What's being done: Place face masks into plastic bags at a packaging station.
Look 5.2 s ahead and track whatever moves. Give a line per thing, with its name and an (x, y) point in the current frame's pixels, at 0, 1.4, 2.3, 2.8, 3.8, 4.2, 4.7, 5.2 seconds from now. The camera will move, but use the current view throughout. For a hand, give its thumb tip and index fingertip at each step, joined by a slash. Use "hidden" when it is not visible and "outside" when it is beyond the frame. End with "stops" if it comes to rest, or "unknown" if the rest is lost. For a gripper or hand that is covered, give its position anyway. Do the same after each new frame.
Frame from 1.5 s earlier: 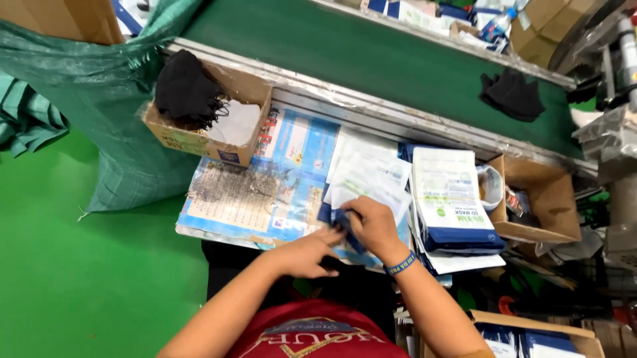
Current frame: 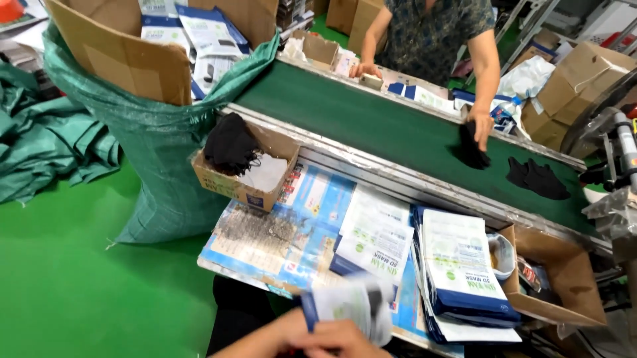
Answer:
white and blue mask bag: (346, 308) (360, 317) (172, 31) stops
bunch of black face masks: hidden hidden (558, 132) (558, 132) (558, 132) (558, 132) (460, 126) (431, 118)
left hand: (331, 315)/(344, 303) (346, 308)/(333, 305) (314, 252)/(310, 229) (314, 250)/(307, 231) (316, 252)/(312, 235) (314, 263)/(309, 245) (306, 266)/(302, 257) (351, 151)/(342, 141)
right hand: (312, 355)/(300, 342) (384, 297)/(381, 293) (374, 278)/(402, 265) (373, 283)/(400, 267) (377, 281)/(399, 262) (432, 226)/(456, 195) (423, 161)/(436, 153) (381, 152)/(396, 143)

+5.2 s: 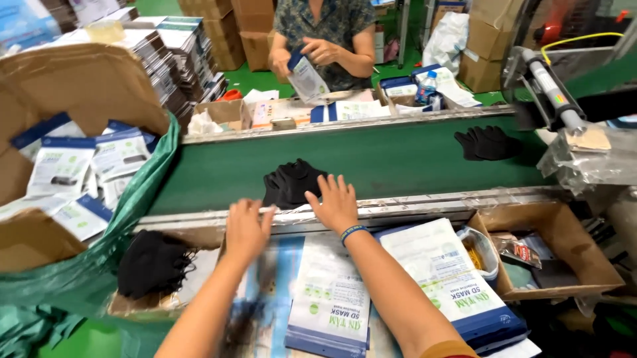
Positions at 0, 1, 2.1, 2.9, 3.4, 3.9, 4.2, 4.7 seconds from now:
bunch of black face masks: (294, 184) outside outside outside outside outside outside hidden
white and blue mask bag: (331, 298) (331, 298) (331, 298) (318, 310) outside outside outside outside
left hand: (272, 212)/(261, 203) outside/(223, 294) outside outside outside/(292, 357) outside/(284, 356) outside/(293, 350) outside
right hand: (308, 194)/(321, 176) (271, 350)/(263, 309) outside/(321, 353) (329, 332)/(322, 317) (322, 341)/(310, 337) outside/(276, 355) outside outside

